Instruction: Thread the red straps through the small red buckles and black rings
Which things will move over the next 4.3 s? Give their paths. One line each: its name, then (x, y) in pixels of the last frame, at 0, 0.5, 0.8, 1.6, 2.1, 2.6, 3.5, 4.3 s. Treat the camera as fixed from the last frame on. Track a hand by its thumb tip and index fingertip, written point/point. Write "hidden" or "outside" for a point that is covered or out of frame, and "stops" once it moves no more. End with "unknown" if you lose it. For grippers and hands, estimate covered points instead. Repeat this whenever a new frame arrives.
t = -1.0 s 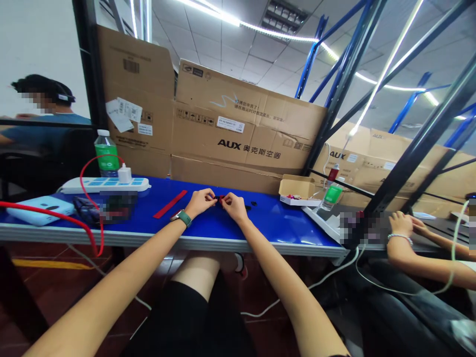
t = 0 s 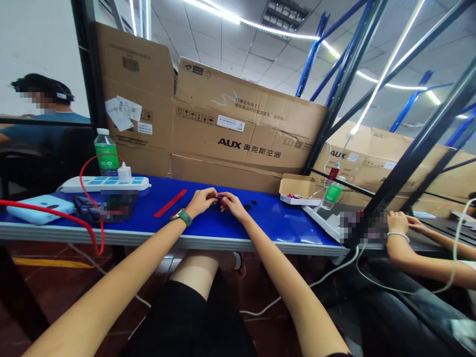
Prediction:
red strap with black rings: (219, 199) (223, 216) (219, 215) (217, 199) (221, 199) (222, 199) (222, 203) (223, 214)
right hand: (221, 197)/(218, 197) (220, 200)/(219, 199) (215, 216)/(217, 210) (223, 208)/(218, 208) (223, 202)/(222, 200) (223, 203)/(225, 199) (222, 200)/(220, 197) (229, 196)/(231, 195)

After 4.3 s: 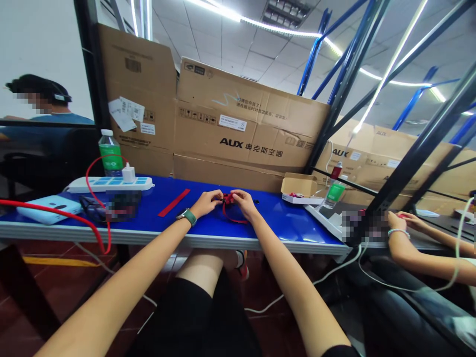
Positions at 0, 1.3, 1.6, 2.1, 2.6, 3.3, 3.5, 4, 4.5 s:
red strap with black rings: (226, 214) (214, 211) (216, 211) (228, 212) (222, 192) (214, 209) (211, 209) (201, 207) (203, 206)
small black ring: hidden hidden hidden hidden hidden hidden (248, 200) (242, 198) (237, 195)
left hand: (222, 203)/(222, 202) (221, 198)/(221, 199) (222, 200)/(224, 200) (222, 201)/(224, 195) (207, 191)/(211, 189) (225, 213)/(225, 212) (225, 212)/(223, 212) (227, 212)/(228, 210) (227, 213)/(227, 213)
right hand: (232, 196)/(234, 195) (226, 200)/(225, 199) (226, 200)/(225, 196) (228, 198)/(227, 192) (233, 195)/(230, 194) (248, 206)/(246, 202) (247, 200)/(249, 199) (243, 199)/(241, 197) (239, 198)/(236, 195)

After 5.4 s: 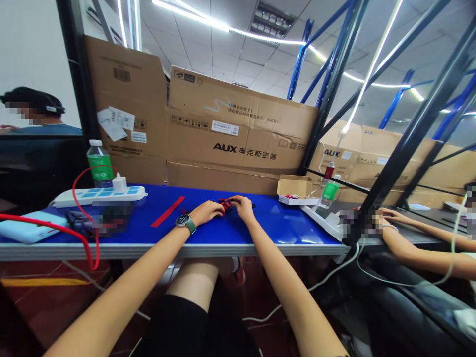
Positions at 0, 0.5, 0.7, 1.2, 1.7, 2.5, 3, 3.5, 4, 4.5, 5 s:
left hand: (222, 215)/(225, 217) (219, 213)/(223, 216) (218, 213)/(224, 216) (218, 207)/(224, 202) (218, 201)/(217, 201) (218, 207)/(215, 203) (220, 206)/(215, 201) (224, 214)/(225, 204) (212, 204)/(212, 205) (221, 208)/(221, 204) (223, 212)/(224, 207)
right hand: (232, 204)/(229, 201) (231, 206)/(228, 201) (231, 202)/(229, 200) (229, 204)/(228, 201) (224, 204)/(224, 200) (221, 213)/(228, 210) (219, 213)/(223, 204) (223, 210)/(227, 207) (233, 199)/(235, 201) (232, 201)/(232, 201) (227, 206)/(225, 208)

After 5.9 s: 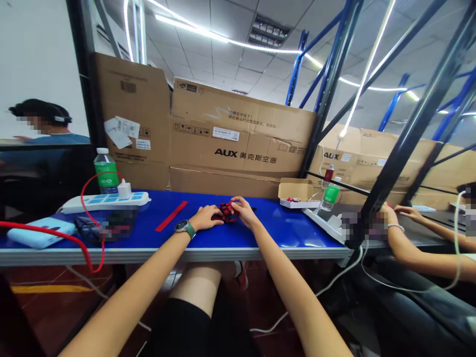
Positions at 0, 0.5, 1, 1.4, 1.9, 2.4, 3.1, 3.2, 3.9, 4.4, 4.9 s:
red strap with black rings: (226, 210) (225, 209) (224, 209) (225, 209) (224, 209) (221, 206) (218, 204) (218, 203) stops
left hand: (223, 223)/(223, 216) (224, 213)/(224, 207) (224, 215)/(225, 207) (226, 216)/(224, 209) (225, 214)/(223, 207) (223, 212)/(221, 207) (224, 211)/(222, 202) (223, 209)/(221, 202) (220, 207)/(223, 201) stops
right hand: (232, 205)/(233, 201) (228, 208)/(227, 205) (227, 209)/(228, 207) (226, 211)/(231, 205) (224, 210)/(228, 207) (229, 204)/(229, 207) (226, 204)/(225, 203) stops

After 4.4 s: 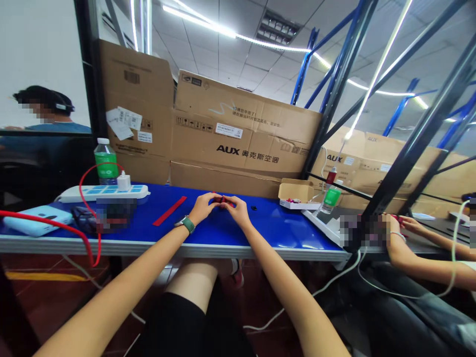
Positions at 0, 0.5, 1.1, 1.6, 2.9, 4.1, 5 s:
left hand: (220, 204)/(223, 198) (219, 202)/(222, 198) (222, 205)/(222, 200) (220, 205)/(222, 201) (218, 205)/(221, 202) (217, 206)/(217, 207) (215, 201)/(212, 198)

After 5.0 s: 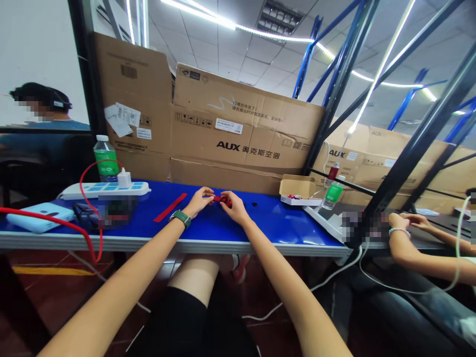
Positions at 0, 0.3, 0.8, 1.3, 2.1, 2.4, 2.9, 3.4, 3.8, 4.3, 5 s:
flat red strap: (171, 207) (171, 207) (171, 207) (171, 207) (171, 207) (171, 207) (163, 216) (205, 215) (214, 217) (214, 217) (212, 211)
small black ring: (243, 204) (243, 204) (243, 204) (243, 204) hidden hidden (240, 202) (241, 198) (242, 195) (223, 193) (205, 195)
left hand: (216, 197)/(213, 194) (206, 194)/(207, 195) (207, 200)/(212, 199) (216, 206)/(216, 194) (210, 206)/(205, 199) (202, 201)/(201, 200) (192, 203)/(190, 200) (220, 202)/(222, 202) (221, 203)/(223, 201) (218, 192)/(221, 192) (208, 193)/(209, 191)
right hand: (221, 204)/(220, 195) (217, 208)/(214, 201) (220, 207)/(219, 198) (219, 209)/(226, 197) (236, 206)/(237, 203) (241, 207)/(234, 203) (243, 201)/(237, 198) unknown

